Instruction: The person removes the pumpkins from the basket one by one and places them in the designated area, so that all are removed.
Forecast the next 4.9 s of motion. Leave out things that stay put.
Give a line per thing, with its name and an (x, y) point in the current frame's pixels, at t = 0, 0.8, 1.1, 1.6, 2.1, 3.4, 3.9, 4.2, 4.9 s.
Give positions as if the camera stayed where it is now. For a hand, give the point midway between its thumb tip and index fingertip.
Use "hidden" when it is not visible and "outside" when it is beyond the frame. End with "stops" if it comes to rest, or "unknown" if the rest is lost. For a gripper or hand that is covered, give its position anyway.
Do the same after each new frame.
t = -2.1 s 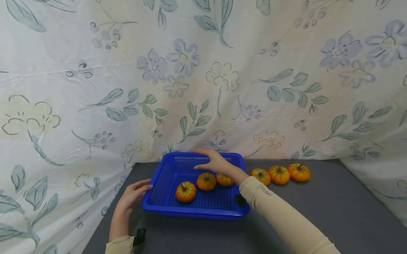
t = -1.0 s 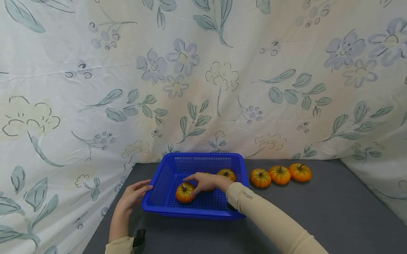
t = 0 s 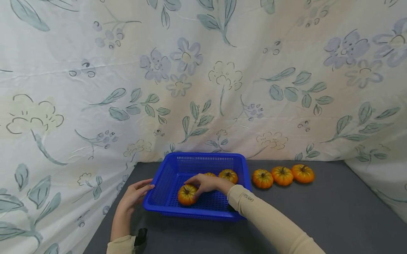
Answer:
small orange pumpkin: (188, 195) (187, 196) (187, 195) (186, 184) (192, 173) (251, 171) (263, 183) (265, 187) (265, 190)
right hand: (189, 191) (190, 192) (191, 191) (190, 180) (197, 170) (258, 169) (271, 180) (273, 185) (273, 187)

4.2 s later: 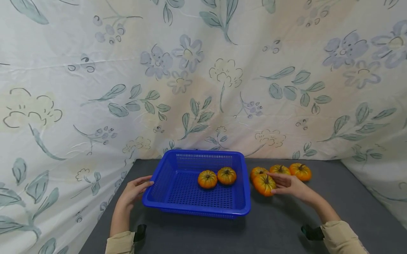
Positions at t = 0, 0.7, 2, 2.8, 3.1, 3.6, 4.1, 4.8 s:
right hand: (272, 182) (271, 185) (250, 159) (214, 148) (207, 152) (203, 163) (204, 176) (205, 180)

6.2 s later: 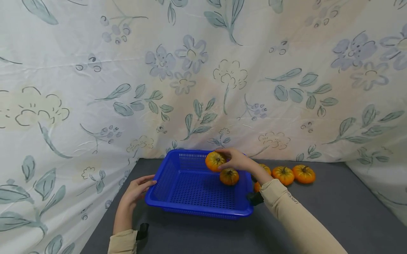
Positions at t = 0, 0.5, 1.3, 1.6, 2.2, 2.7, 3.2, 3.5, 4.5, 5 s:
small orange pumpkin: (216, 162) (240, 162) (281, 180) (287, 187) (289, 190) (291, 193) stops
right hand: (218, 160) (243, 160) (285, 179) (291, 186) (293, 189) (293, 190) (287, 176) (276, 168) (232, 163) (227, 172)

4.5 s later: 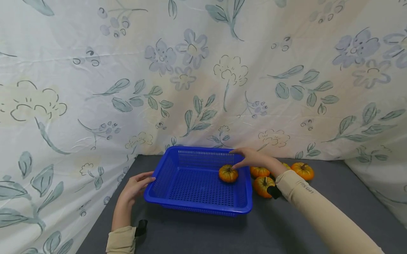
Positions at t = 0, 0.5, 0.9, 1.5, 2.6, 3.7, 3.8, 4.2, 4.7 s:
small orange pumpkin: (228, 174) (228, 173) (228, 173) (224, 179) (220, 186) (216, 179) (217, 176) (223, 171) (232, 172)
right hand: (232, 160) (227, 169) (228, 171) (223, 175) (223, 185) (220, 178) (221, 175) (228, 170) (249, 164)

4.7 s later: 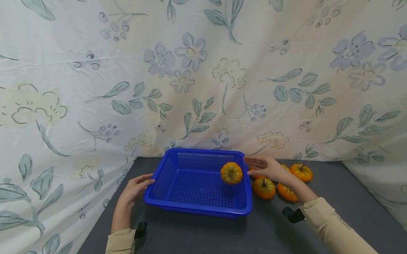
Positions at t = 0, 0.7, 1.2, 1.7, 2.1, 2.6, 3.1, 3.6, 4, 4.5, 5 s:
small orange pumpkin: (231, 174) (210, 174) (210, 174) (210, 174) (210, 174) (210, 174) (213, 173) (214, 173) (208, 175) (211, 176) (212, 179)
right hand: (248, 166) (241, 164) (228, 156) (217, 151) (208, 151) (203, 166) (207, 171) (211, 169) (206, 170) (211, 173) (213, 176)

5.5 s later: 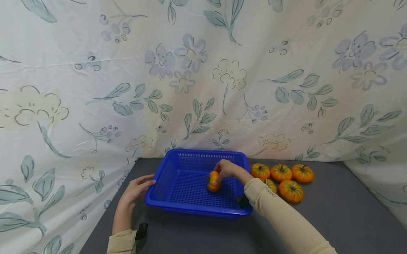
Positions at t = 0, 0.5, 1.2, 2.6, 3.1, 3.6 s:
small orange pumpkin: (214, 181) (211, 177) (214, 163) (286, 171) (310, 181) (314, 191)
right hand: (216, 179) (213, 175) (218, 161) (296, 172) (320, 182) (326, 191)

